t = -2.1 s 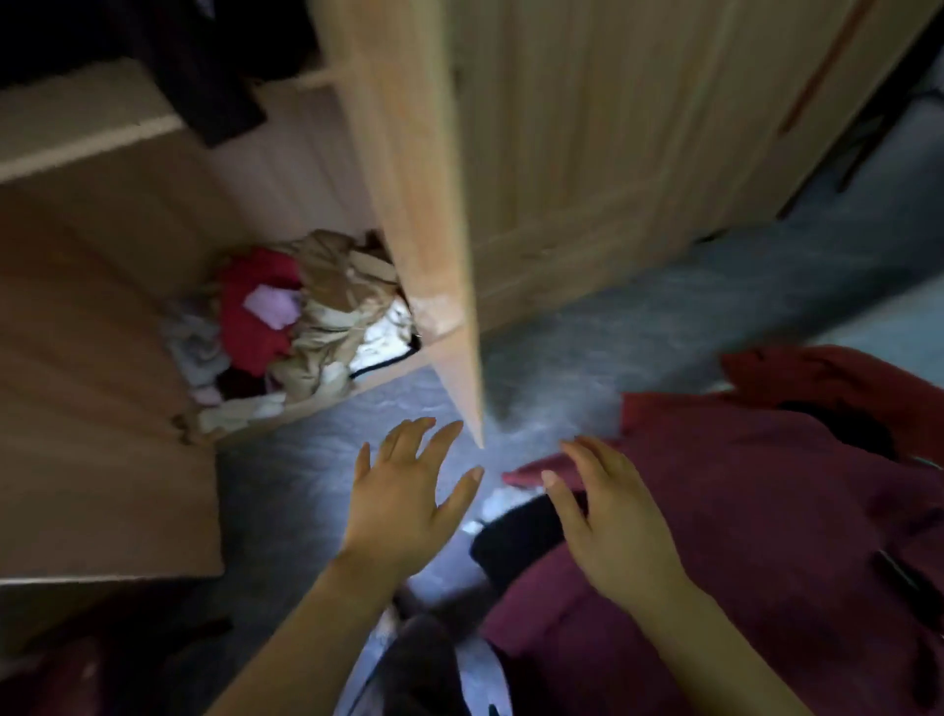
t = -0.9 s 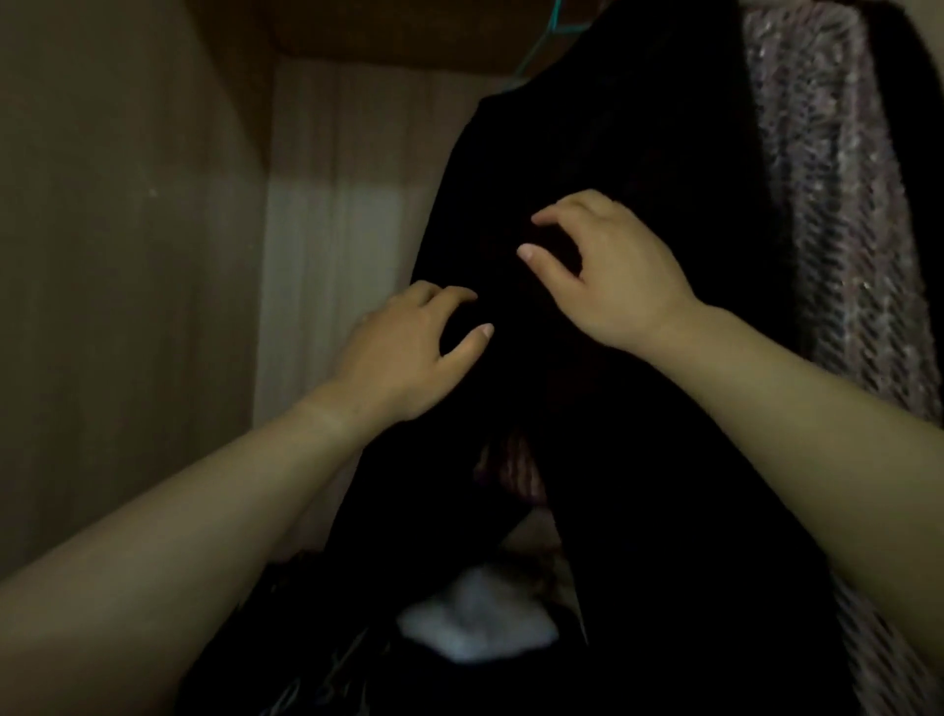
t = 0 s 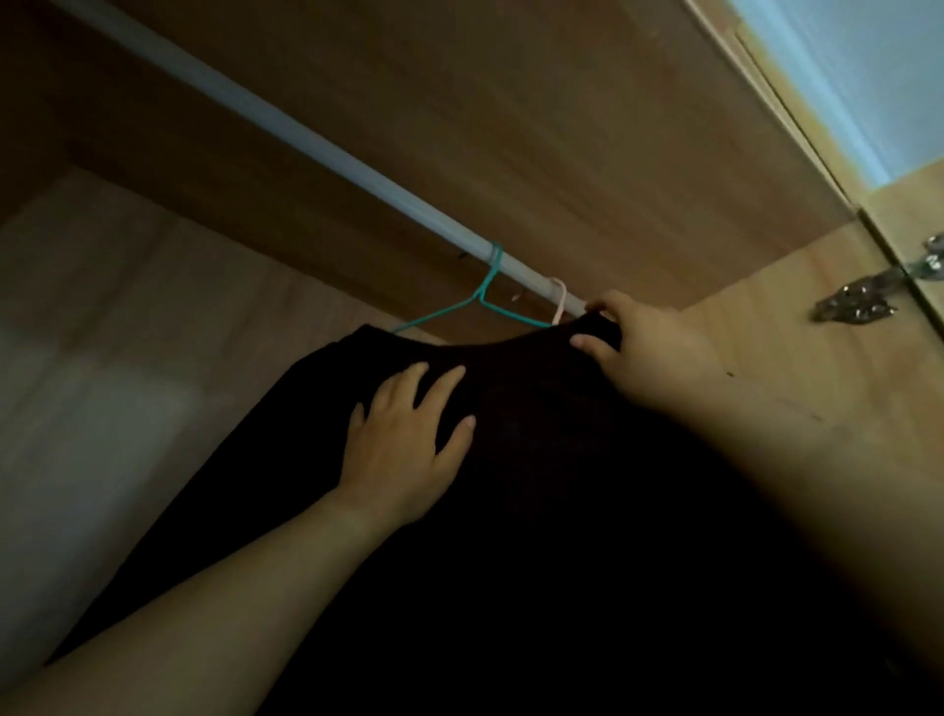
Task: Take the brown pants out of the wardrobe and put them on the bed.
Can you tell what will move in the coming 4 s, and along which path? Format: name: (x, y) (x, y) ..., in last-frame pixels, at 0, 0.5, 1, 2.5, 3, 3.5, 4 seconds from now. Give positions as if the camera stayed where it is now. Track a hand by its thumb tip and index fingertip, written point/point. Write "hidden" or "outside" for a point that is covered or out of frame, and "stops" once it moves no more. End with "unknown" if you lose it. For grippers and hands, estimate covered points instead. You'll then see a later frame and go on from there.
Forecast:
brown pants: (531, 517) (509, 501) (486, 501) hidden hidden hidden hidden
left hand: (471, 412)/(460, 365) (432, 402)/(431, 358) (398, 374)/(396, 331) unknown
right hand: (573, 333)/(588, 309) (580, 322)/(575, 309) (631, 324)/(627, 310) unknown

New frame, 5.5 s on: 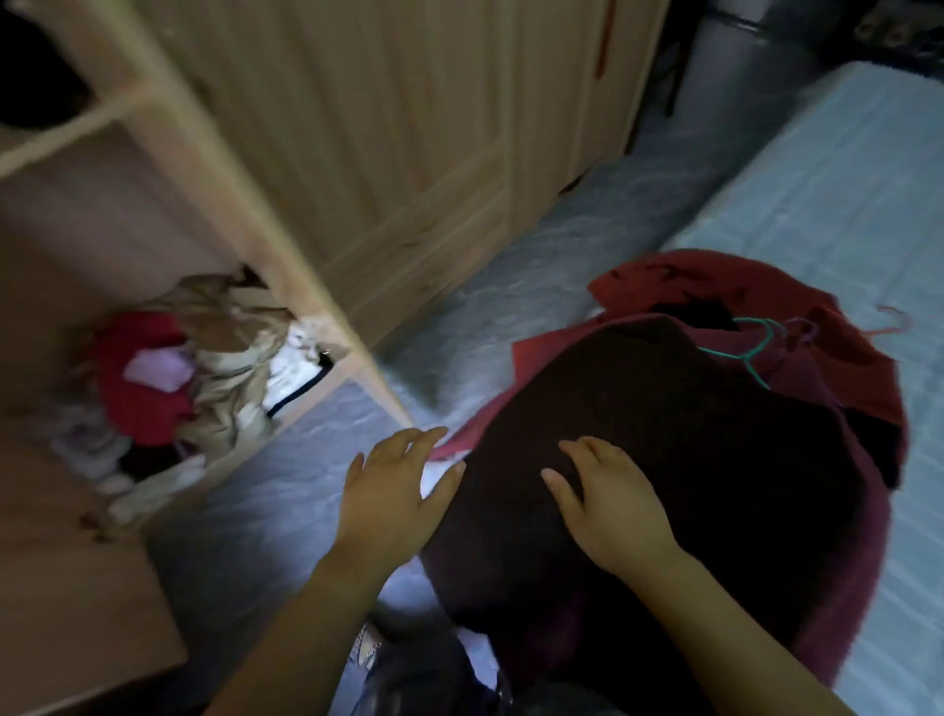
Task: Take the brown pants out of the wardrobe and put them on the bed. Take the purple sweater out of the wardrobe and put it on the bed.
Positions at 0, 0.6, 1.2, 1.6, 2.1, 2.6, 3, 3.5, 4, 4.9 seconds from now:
left hand: (456, 464)/(444, 434) outside outside unknown
right hand: (546, 469)/(562, 448) outside unknown

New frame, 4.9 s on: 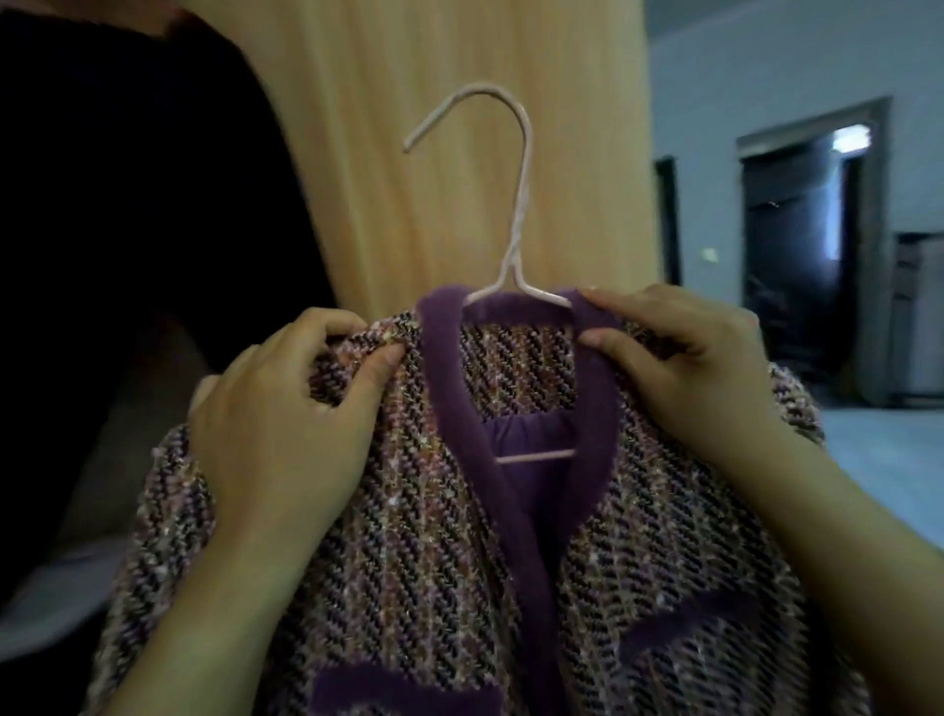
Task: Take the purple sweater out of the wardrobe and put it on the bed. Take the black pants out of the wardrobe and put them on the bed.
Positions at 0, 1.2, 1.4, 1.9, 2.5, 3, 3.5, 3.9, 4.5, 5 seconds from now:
purple tweed sweater: (516, 590) outside outside outside outside stops
black pants: (133, 207) (133, 207) (133, 207) (133, 207) (133, 207) (133, 207) (133, 207) (133, 207) (133, 207) (82, 169)
left hand: (400, 342)/(376, 335) outside outside outside outside outside (201, 634)/(129, 626) (45, 356)/(7, 338) (52, 168)/(35, 139) (70, 142)/(31, 99)
right hand: (580, 330)/(578, 283) outside outside outside outside outside (246, 576)/(235, 548) (80, 333)/(77, 315) (113, 38)/(124, 13) (126, 5)/outside

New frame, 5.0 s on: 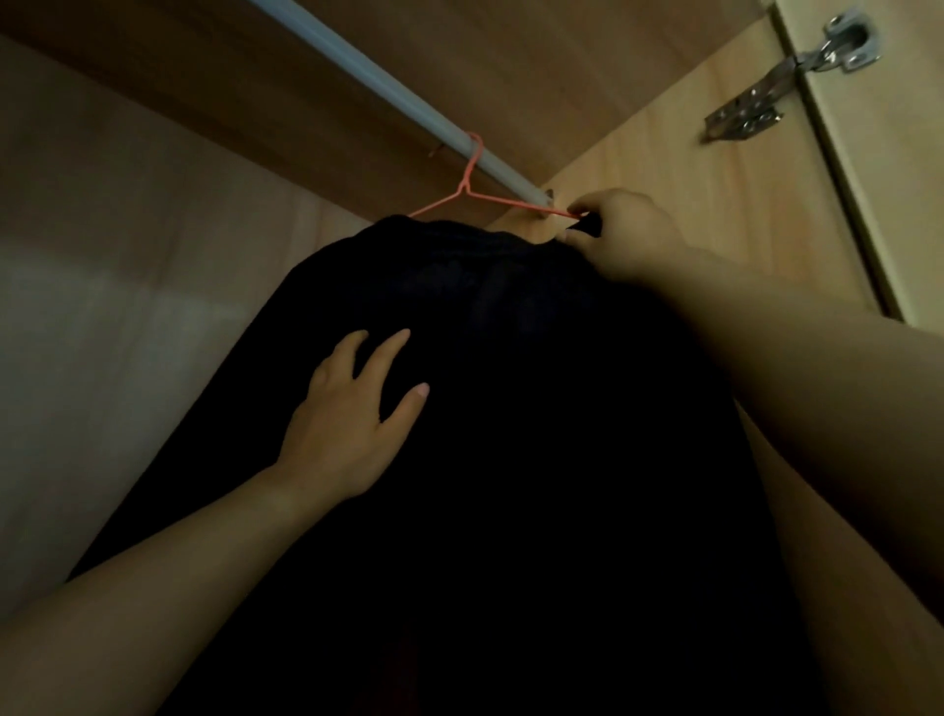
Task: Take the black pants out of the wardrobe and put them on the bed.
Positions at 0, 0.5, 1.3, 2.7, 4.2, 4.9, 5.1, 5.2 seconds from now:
black pants: (487, 458) (491, 434) (426, 581) hidden hidden hidden hidden hidden
left hand: (427, 381)/(406, 323) (424, 391)/(413, 328) (322, 392)/(312, 327) unknown
right hand: (559, 228)/(570, 208) (562, 196)/(556, 195) (575, 348)/(565, 342) unknown

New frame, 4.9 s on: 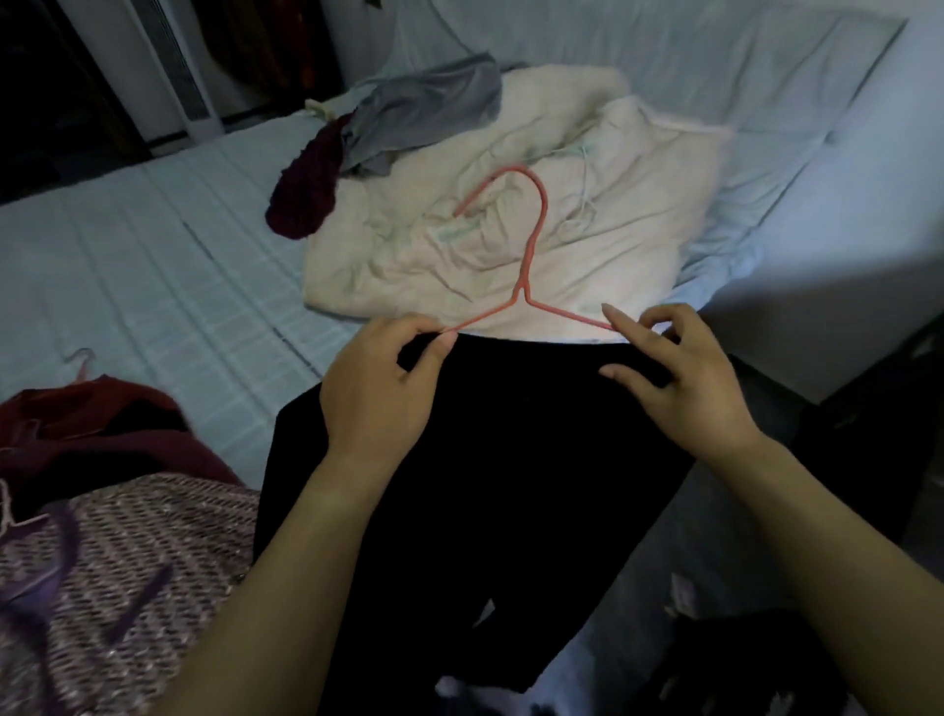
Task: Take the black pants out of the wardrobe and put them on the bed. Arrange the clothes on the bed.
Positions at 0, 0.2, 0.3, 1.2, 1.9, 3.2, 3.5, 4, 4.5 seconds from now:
brown pants: (96, 475) (96, 475) (96, 475) (96, 475) (96, 475) (96, 475) (96, 475) (96, 475) (119, 614)
purple tweed sweater: (111, 590) (111, 590) (111, 590) (111, 590) (111, 590) (94, 667) (107, 653) (88, 662) (79, 655)
black pants: (494, 502) (497, 436) (490, 405) (445, 428) (450, 387) stops
left hand: (449, 330)/(448, 329) (458, 248)/(459, 247) (447, 210)/(452, 210) (350, 247)/(335, 245) (261, 447)/(242, 463) outside outside outside outside
right hand: (604, 363)/(610, 304) (609, 248)/(605, 194) (589, 202)/(581, 149) (419, 232)/(406, 219) (302, 422)/(303, 425) (57, 518)/(68, 496) (54, 501)/(67, 478) (22, 504)/(33, 484) (16, 500)/(32, 494)

